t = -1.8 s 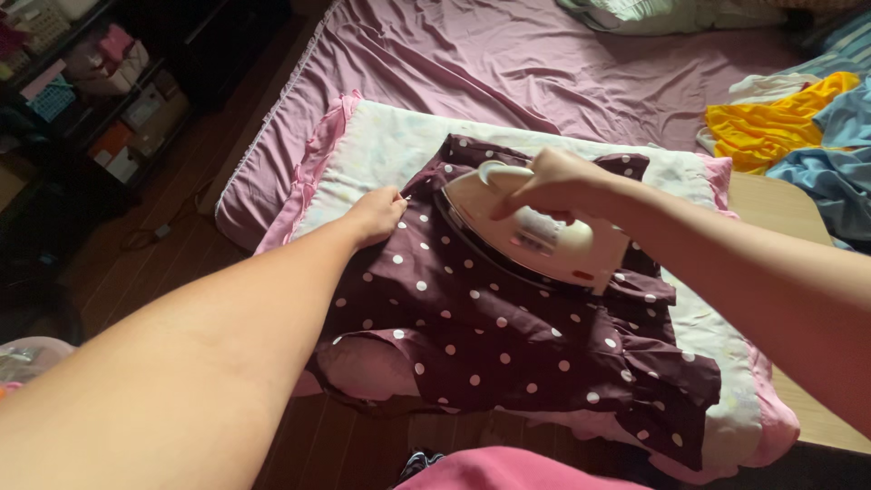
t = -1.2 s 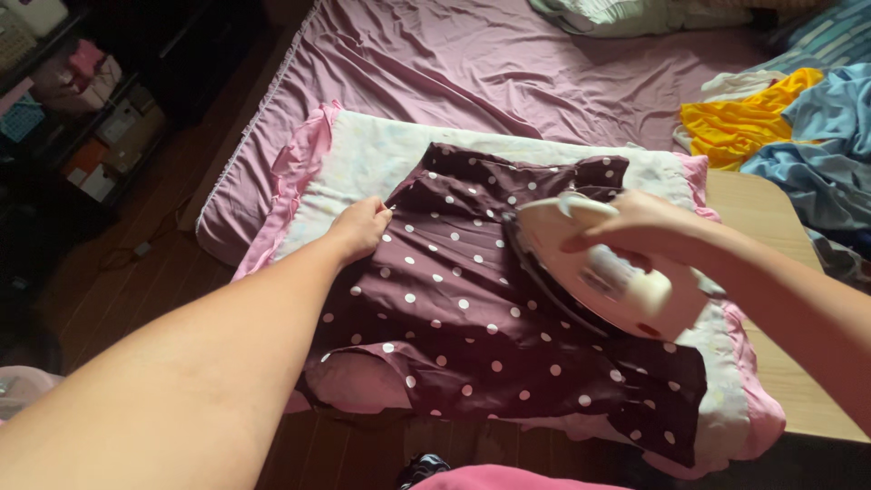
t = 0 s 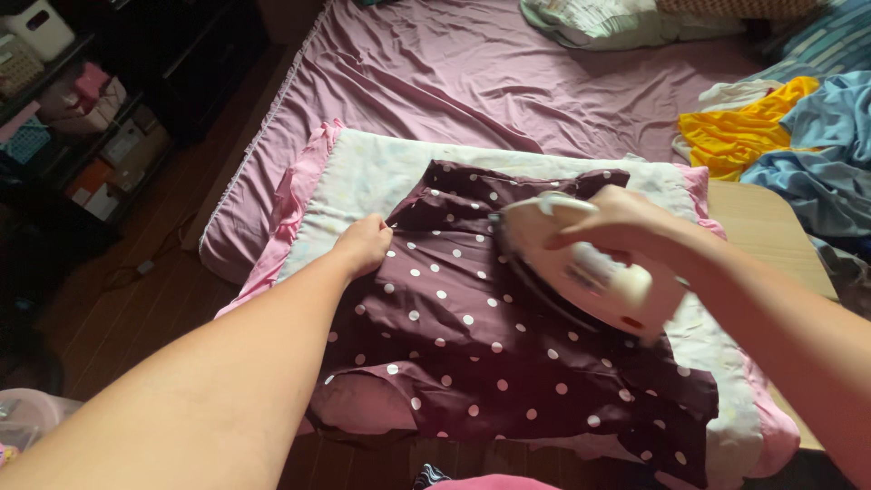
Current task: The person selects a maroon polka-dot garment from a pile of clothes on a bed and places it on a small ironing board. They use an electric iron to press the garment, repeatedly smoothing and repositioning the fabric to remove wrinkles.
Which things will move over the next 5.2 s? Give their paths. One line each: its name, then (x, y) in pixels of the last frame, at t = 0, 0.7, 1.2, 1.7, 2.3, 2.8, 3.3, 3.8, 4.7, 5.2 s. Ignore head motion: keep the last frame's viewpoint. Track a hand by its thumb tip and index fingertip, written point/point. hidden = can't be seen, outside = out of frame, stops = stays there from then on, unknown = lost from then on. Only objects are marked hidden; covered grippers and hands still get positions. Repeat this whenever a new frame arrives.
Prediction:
white electric iron: (593, 265) (523, 219) (610, 257) (648, 259) (660, 258) (609, 263) (517, 221) (601, 237) (540, 243) (507, 228)
maroon polka-dot garment: (498, 313) (500, 316) (523, 316) (526, 314) (526, 314) (526, 314) (506, 330) (514, 328) (502, 323) (507, 319)
left hand: (388, 230)/(384, 234) (386, 232)/(384, 235) (480, 222)/(481, 192) (517, 255)/(511, 208) (516, 255)/(509, 207) (469, 238)/(461, 196) (435, 217)/(417, 202) (417, 216)/(408, 205) (400, 209)/(382, 213) (416, 219)/(390, 227)
right hand: (555, 248)/(604, 252) (485, 196)/(515, 196) (575, 230)/(611, 233) (617, 220)/(653, 232) (626, 220)/(660, 229) (582, 249)/(607, 250) (482, 203)/(519, 200) (563, 217)/(606, 219) (509, 242)/(543, 234) (466, 216)/(502, 211)

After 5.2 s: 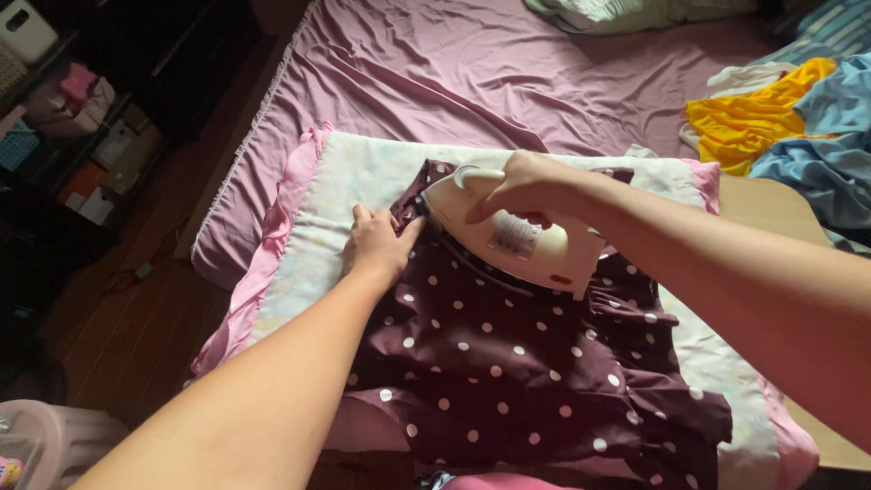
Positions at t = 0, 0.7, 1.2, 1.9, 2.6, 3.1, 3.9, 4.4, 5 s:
white electric iron: (514, 234) (650, 307) (538, 278) (577, 293) (572, 300) (499, 291) (542, 299) (470, 278) (617, 300)
maroon polka-dot garment: (514, 327) (516, 325) (505, 325) (511, 326) (497, 311) (496, 326) (496, 322) (483, 317) (492, 302)
left hand: (419, 223)/(393, 231) (413, 220)/(394, 231) (396, 234)/(380, 252) (392, 254)/(374, 265) (373, 260)/(356, 269) (350, 276)/(347, 288) (355, 276)/(339, 294) (341, 281)/(327, 296) (341, 276)/(326, 294)
right hand: (472, 222)/(509, 216) (621, 305)/(639, 288) (502, 277)/(538, 272) (537, 279)/(583, 279) (537, 290)/(577, 287) (460, 281)/(500, 270) (507, 288)/(545, 283) (427, 272)/(474, 262) (577, 291)/(628, 288)

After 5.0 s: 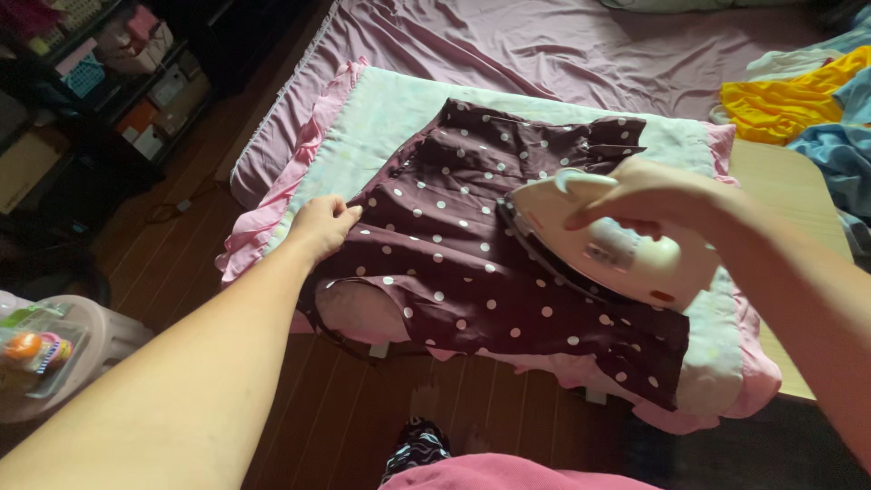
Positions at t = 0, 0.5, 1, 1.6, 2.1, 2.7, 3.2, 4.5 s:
white electric iron: (610, 240) (553, 229) (501, 216) (635, 244) (628, 237) (516, 222) (588, 239) (501, 233)
maroon polka-dot garment: (495, 245) (485, 249) (493, 256) (489, 256) (474, 258) (478, 260) (482, 258) (467, 260)
left hand: (358, 211)/(344, 227) (352, 208)/(339, 224) (370, 218)/(349, 232) (356, 230)/(341, 231) (350, 228)/(333, 232) (341, 214)/(341, 227) (338, 216)/(337, 229) (339, 238)/(308, 255)
right hand: (573, 229)/(621, 229) (515, 220)/(556, 215) (466, 215)/(507, 205) (598, 235)/(645, 232) (590, 227)/(632, 223) (474, 219)/(522, 208) (548, 231)/(591, 227) (461, 234)/(502, 221)

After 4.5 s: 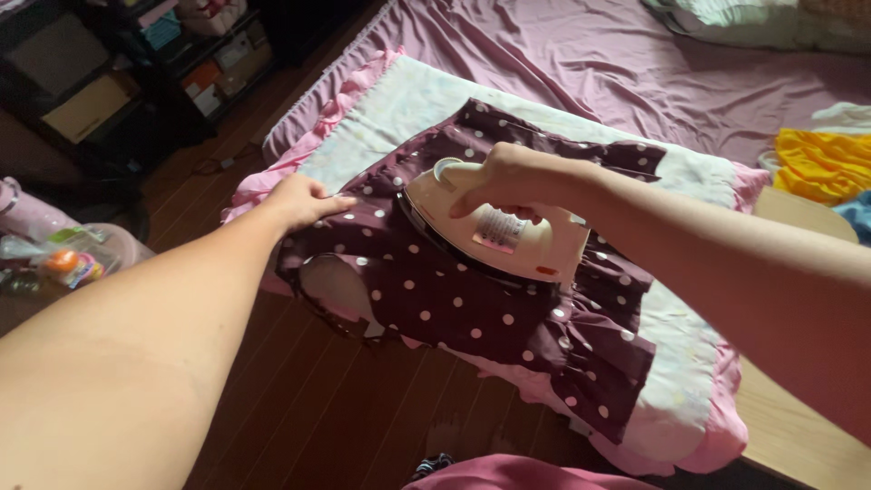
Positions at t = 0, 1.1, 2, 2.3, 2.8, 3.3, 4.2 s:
white electric iron: (495, 226) (537, 235) (635, 248) (670, 269) (578, 201) (572, 195) (638, 217)
maroon polka-dot garment: (470, 253) (469, 247) (480, 256) (485, 265) (501, 271) (493, 272) (484, 271)
left hand: (352, 206)/(320, 216) (345, 196)/(333, 203) (348, 203)/(340, 205) (390, 170)/(372, 170) (428, 172)/(417, 172) (418, 178)/(410, 178) (413, 176)/(408, 174)
right hand: (456, 218)/(499, 215) (501, 225)/(540, 226) (599, 222)/(653, 239) (634, 237)/(685, 254) (543, 183)/(580, 189) (535, 178)/(579, 182) (606, 180)/(642, 197)

